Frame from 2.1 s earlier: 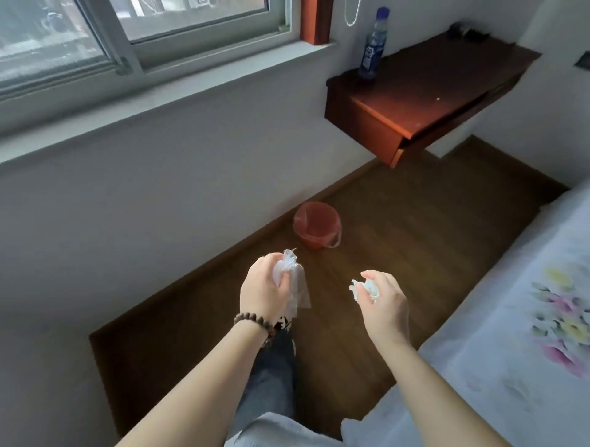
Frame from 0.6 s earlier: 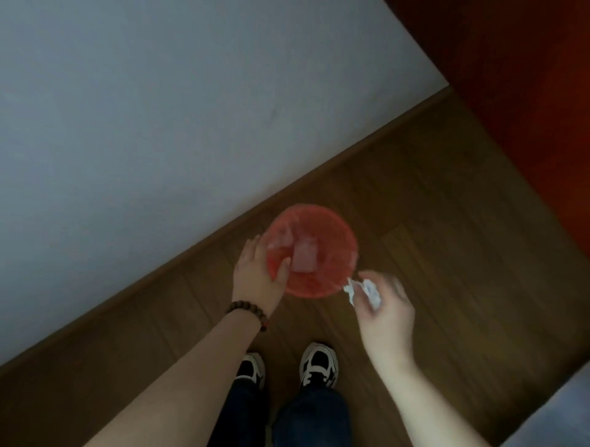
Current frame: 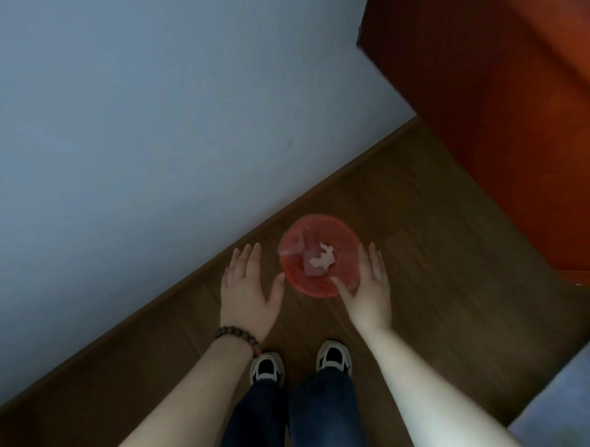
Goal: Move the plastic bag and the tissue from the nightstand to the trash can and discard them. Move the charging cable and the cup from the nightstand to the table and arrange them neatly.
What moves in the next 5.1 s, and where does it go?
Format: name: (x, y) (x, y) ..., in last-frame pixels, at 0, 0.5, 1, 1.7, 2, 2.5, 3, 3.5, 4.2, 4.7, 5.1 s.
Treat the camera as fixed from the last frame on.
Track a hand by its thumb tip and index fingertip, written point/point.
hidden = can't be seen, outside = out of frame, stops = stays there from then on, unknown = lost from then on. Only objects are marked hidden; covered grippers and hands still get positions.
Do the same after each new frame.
left hand: (281, 271)/(256, 241) outside/(535, 316) unknown
right hand: (333, 273)/(362, 243) outside unknown

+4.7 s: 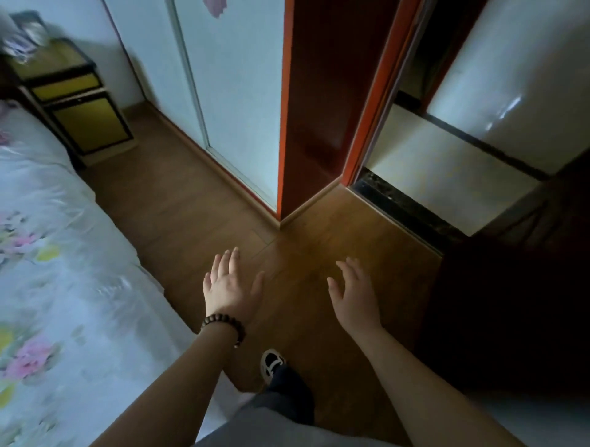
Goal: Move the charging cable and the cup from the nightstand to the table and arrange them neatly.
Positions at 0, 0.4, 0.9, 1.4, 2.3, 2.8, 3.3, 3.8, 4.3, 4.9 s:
left hand: (261, 269)/(233, 245) (200, 189)/(171, 177) (151, 113)/(124, 110) (106, 69)/(81, 68) (13, 15)/outside (8, 10)/outside (19, 37)/(4, 36) (15, 30)/outside (37, 46)/(4, 38) (26, 40)/(12, 41)
right hand: (330, 276)/(338, 259) (260, 177)/(264, 167) (201, 99)/(203, 94) (149, 62)/(150, 59) (53, 11)/(54, 10) (38, 12)/(40, 10) (25, 31)/(42, 25) (44, 37)/(44, 28) (37, 37)/(46, 25) (37, 36)/(41, 25)

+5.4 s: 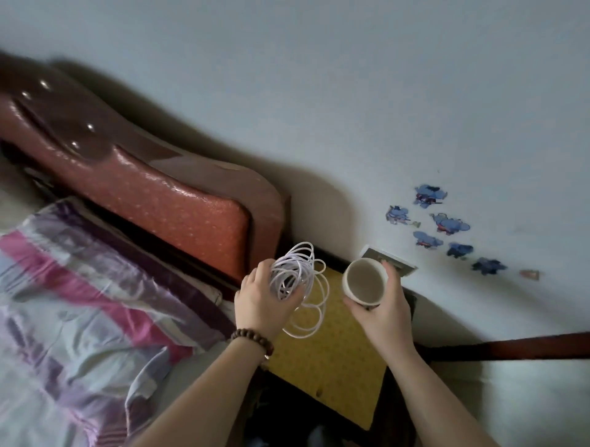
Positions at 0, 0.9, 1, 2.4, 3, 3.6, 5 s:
white charging cable with adapter: (296, 279) outside outside hidden hidden hidden hidden
white ceramic cup: (365, 283) outside outside hidden hidden hidden hidden
left hand: (304, 285)/(279, 266) outside outside unknown
right hand: (341, 299)/(378, 260) outside outside unknown

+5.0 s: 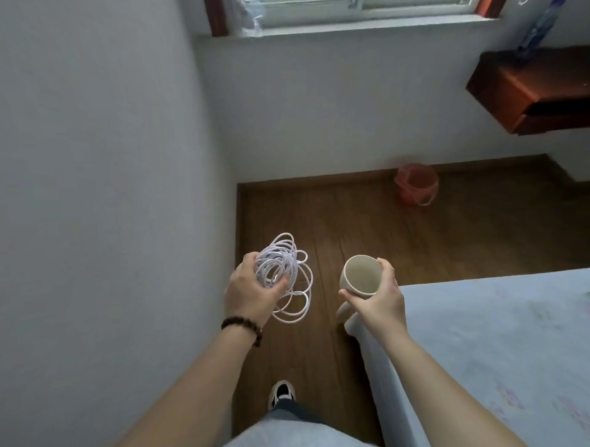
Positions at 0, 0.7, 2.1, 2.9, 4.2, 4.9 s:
white charging cable with adapter: (282, 269) (393, 125) outside outside outside (570, 49)
white ceramic cup: (361, 277) (444, 149) outside outside outside outside
left hand: (292, 273)/(269, 260) (398, 128)/(387, 118) outside outside outside (578, 59)/(577, 44)
right hand: (340, 291)/(376, 257) (423, 154)/(460, 142) outside outside outside outside

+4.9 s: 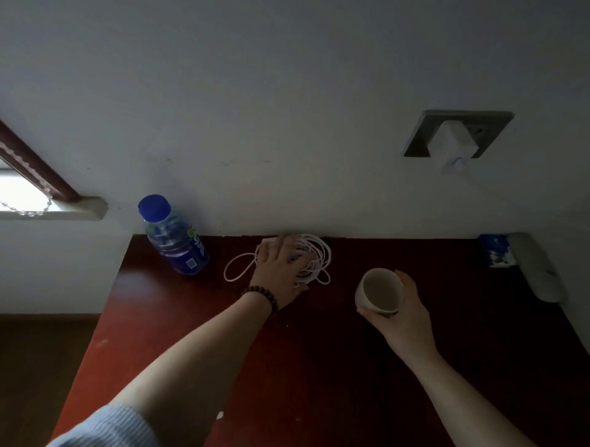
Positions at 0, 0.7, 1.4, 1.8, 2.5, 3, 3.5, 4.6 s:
white charging cable with adapter: (301, 257) (313, 257) (313, 259) (325, 255) (315, 258) stops
white ceramic cup: (380, 292) (378, 290) (393, 296) (407, 288) (451, 265) (507, 289) (491, 261) (493, 242)
left hand: (306, 285)/(312, 250) (324, 278)/(326, 239) (332, 305)/(326, 258) (343, 277)/(335, 248) (410, 321)/(389, 271) (448, 344)/(409, 286) stops
right hand: (356, 310)/(390, 269) (356, 309)/(388, 267) (370, 314)/(402, 272) (384, 305)/(417, 265) (429, 277)/(460, 248) (497, 303)/(540, 273) (495, 277)/(503, 272) (480, 247)/(515, 238)

